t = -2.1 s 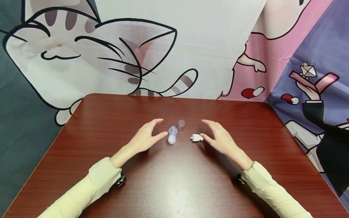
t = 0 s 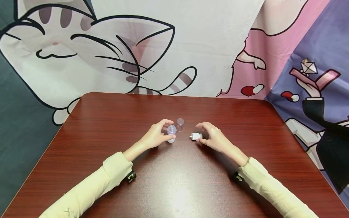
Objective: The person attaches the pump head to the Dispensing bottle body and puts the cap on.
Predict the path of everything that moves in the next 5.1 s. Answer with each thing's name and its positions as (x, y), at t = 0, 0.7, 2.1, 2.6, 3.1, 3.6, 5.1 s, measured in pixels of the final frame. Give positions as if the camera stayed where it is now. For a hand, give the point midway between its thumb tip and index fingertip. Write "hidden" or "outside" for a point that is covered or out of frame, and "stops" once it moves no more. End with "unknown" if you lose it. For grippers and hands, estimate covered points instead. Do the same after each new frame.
right hand: (197, 134) (196, 135) (195, 137) (195, 138) (194, 138) (194, 138) (188, 138)

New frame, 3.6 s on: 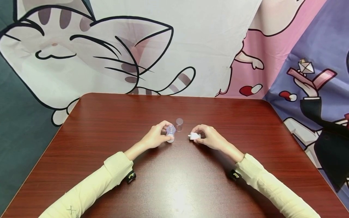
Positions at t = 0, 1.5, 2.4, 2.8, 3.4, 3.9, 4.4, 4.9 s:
white pump head: (195, 136) (189, 136) (187, 135) (187, 134) (185, 133) stops
right hand: (193, 138) (188, 138) (185, 136) (185, 135) (183, 134) (182, 134) stops

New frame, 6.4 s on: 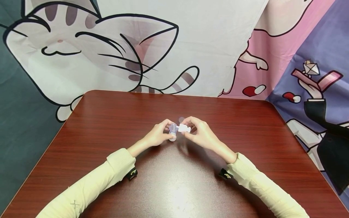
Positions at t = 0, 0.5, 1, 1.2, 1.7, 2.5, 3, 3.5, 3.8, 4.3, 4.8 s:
white pump head: (184, 128) (184, 127) (183, 126) (182, 126) (182, 125) (180, 125) (180, 125) (179, 124) stops
right hand: (182, 129) (182, 128) (180, 127) (179, 126) (179, 126) (178, 126) (177, 125) (177, 124) stops

